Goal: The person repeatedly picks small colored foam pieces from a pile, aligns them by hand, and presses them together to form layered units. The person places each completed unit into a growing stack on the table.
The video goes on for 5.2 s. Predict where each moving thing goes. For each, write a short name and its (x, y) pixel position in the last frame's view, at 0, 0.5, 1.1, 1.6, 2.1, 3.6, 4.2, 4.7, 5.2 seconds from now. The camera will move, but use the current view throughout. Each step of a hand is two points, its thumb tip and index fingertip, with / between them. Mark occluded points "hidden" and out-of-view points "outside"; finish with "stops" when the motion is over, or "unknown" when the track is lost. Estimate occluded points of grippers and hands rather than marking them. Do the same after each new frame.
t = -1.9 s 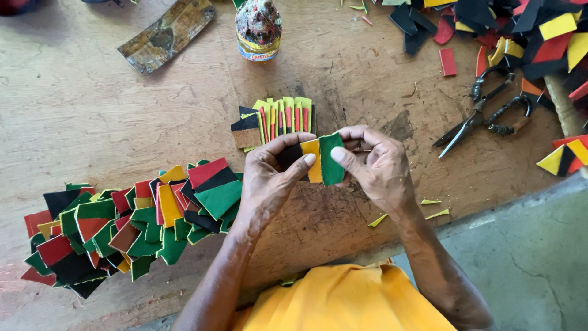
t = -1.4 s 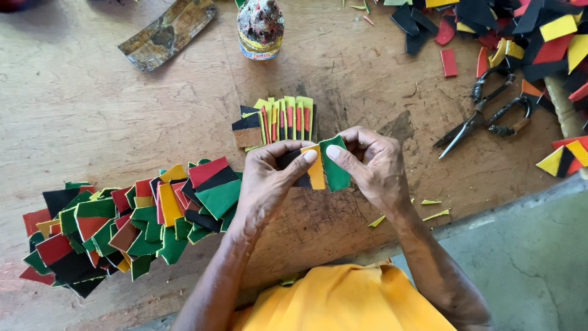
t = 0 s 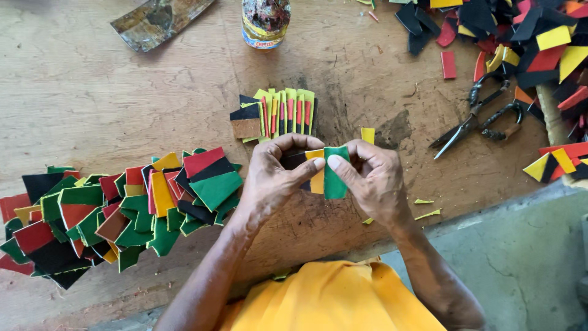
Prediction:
black, yellow and green foam unit: (316, 171) (319, 159) (321, 158) (317, 157) (325, 153) (325, 150) (320, 153) (317, 154) (338, 166)
small yellow foam scrap: (367, 136) (367, 136) (367, 136) (367, 136) (367, 136) (367, 136) (367, 136) (367, 136) (378, 142)
left hand: (323, 162)/(319, 149) (322, 162)/(316, 140) (324, 158)/(316, 139) (323, 157)/(312, 141) (324, 166)/(313, 122) (327, 166)/(310, 124) (319, 157)/(322, 148) (322, 156)/(323, 148) (338, 172)/(333, 149)
right hand: (332, 160)/(334, 163) (340, 159)/(334, 153) (339, 156)/(337, 153) (334, 156)/(334, 155) (342, 166)/(337, 154) (337, 166)/(338, 151) (342, 157)/(333, 144) (330, 153)/(334, 153) (376, 145)/(386, 129)

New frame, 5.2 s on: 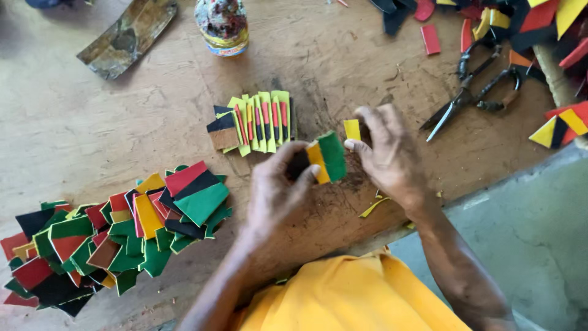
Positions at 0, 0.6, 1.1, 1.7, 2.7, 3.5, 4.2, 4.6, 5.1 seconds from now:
black, yellow and green foam unit: (318, 161) (329, 166) (325, 161) (326, 160) (318, 161) (314, 162) (324, 164) (317, 157) (322, 164)
small yellow foam scrap: (353, 132) (338, 177) (335, 152) (321, 121) (323, 178) (309, 147) (324, 122) (318, 150) (317, 94)
left hand: (319, 168)/(310, 144) (323, 191)/(319, 168) (315, 189)/(316, 166) (314, 188)/(316, 164) (309, 187)/(305, 168) stops
right hand: (353, 135)/(361, 117) (332, 164)/(345, 170) (333, 157)/(350, 165) (322, 112)/(334, 119) (314, 157)/(324, 163) (315, 152)/(323, 153) (319, 114)/(340, 125) (322, 160)/(332, 168) (316, 87)/(333, 92)

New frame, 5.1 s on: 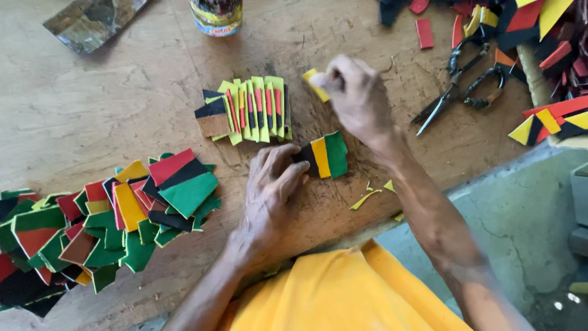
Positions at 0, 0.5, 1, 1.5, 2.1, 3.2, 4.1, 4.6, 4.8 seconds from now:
black, yellow and green foam unit: (321, 157) (319, 165) (315, 171) (313, 172) (310, 174) (202, 175) (194, 182) stops
red and black foam piece: hidden hidden hidden hidden hidden hidden hidden (309, 117) (326, 115)
notched green foam piece with yellow back: hidden hidden hidden hidden hidden hidden hidden (310, 132) (327, 100)
left hand: (306, 182)/(307, 164) (313, 186)/(304, 154) (322, 187)/(302, 148) (306, 172)/(291, 150) (307, 172)/(287, 153) (219, 201)/(207, 157) (286, 134)/(305, 91) (298, 137)/(304, 96) (295, 127)/(308, 90)
right hand: (315, 78)/(332, 83) (331, 156)/(338, 148) (331, 150)/(335, 152) (331, 149)/(328, 147) (327, 145)/(325, 135) (255, 217)/(234, 197) (315, 122)/(322, 97) (315, 128)/(312, 104) (344, 121)/(339, 103)

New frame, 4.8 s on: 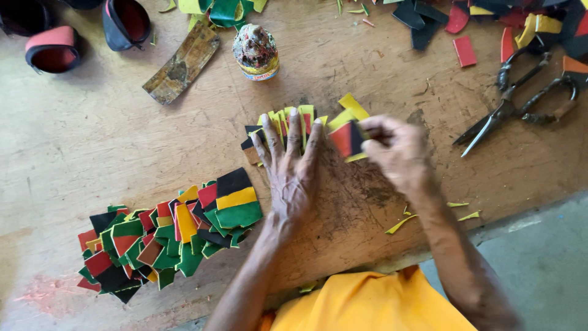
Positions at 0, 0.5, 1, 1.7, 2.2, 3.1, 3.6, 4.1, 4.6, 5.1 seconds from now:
red and black foam piece: (346, 139) (323, 161) (324, 186) (302, 181) (304, 179) (300, 178) (301, 179) (301, 179) (302, 186) (303, 191)
notched green foam piece with yellow back: (346, 124) (331, 173) (341, 197) (354, 174) (333, 179) (328, 178) (328, 179) (330, 178) (330, 186) (328, 193)
left hand: (314, 152)/(320, 119) (312, 166)/(326, 150) (320, 184)/(317, 170) (305, 179)/(297, 164) (309, 181)/(308, 161) (305, 179)/(305, 160) (306, 180)/(306, 161) (306, 180)/(307, 162) (310, 181)/(312, 167) (309, 180)/(312, 176)
right hand: (364, 143)/(359, 127) (359, 181)/(347, 172) (347, 195)/(341, 190) (359, 177)/(359, 164) (339, 179)/(339, 162) (380, 148)/(338, 159) (381, 147)/(337, 159) (377, 144)/(340, 155) (333, 173)/(330, 162) (322, 178)/(322, 168)

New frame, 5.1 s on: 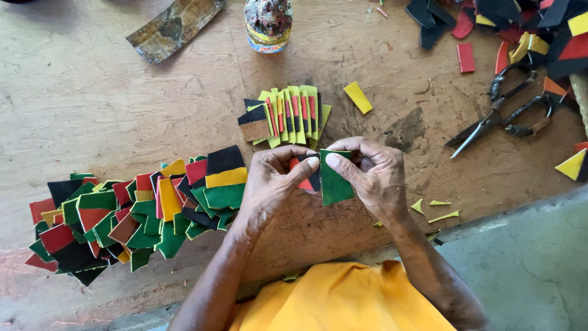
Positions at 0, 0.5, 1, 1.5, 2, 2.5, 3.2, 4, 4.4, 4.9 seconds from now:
small yellow foam scrap: (358, 97) (358, 97) (358, 97) (358, 97) (358, 97) (358, 97) (358, 97) (355, 92) (383, 142) (344, 148)
red and black foam piece: (306, 173) (307, 169) (311, 170) (308, 166) (315, 158) (315, 155) (322, 164) (341, 167) (346, 164) (337, 164)
notched green foam piece with yellow back: (335, 177) (336, 173) (342, 174) (337, 170) (345, 162) (343, 161) (346, 167) (364, 165) stops
left hand: (315, 162)/(317, 158) (320, 163)/(322, 152) (320, 167)/(324, 151) (320, 162)/(319, 148) (323, 168)/(319, 139) (326, 166)/(323, 144) (333, 173)/(333, 164) (343, 176)/(339, 152) (335, 195)/(344, 167) (329, 195)/(341, 172)
right hand: (331, 160)/(331, 150) (329, 167)/(329, 157) (337, 167)/(334, 165) (332, 162)/(336, 157) (343, 176)/(342, 161) (338, 175)/(338, 158) (340, 163)/(344, 156) (356, 94)/(366, 82) (384, 147)/(394, 145) (347, 147)/(356, 153)

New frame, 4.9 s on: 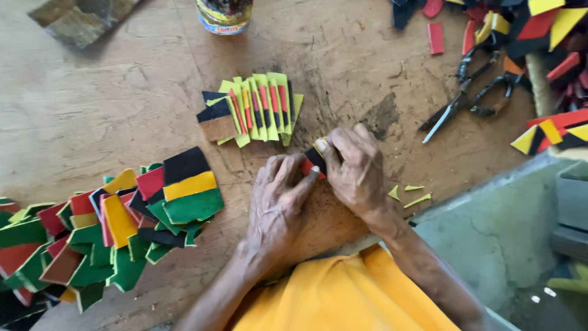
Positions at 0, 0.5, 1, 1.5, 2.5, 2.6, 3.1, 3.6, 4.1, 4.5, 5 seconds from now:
small yellow foam scrap: (321, 146) (352, 111) (373, 133) (351, 163) (335, 157) (354, 155) (367, 144) (355, 167) (330, 144) (328, 177) (316, 137)
notched green foam piece with yellow back: (344, 161) (340, 161) (342, 160) (337, 154) (337, 145) (337, 155) (341, 153) (338, 153) (333, 135) (332, 149) hidden
left hand: (306, 196)/(318, 171) (309, 195)/(318, 172) (314, 189)/(321, 170) stops
right hand: (323, 145)/(333, 151) (349, 112)/(354, 114) (352, 131)/(372, 122) (342, 168)/(343, 151) (342, 154)/(350, 157) (353, 155)/(357, 155) (363, 155)/(368, 132) (358, 167)/(360, 157) (331, 147)/(343, 151) (322, 143)/(334, 149) (314, 129)/(327, 134)

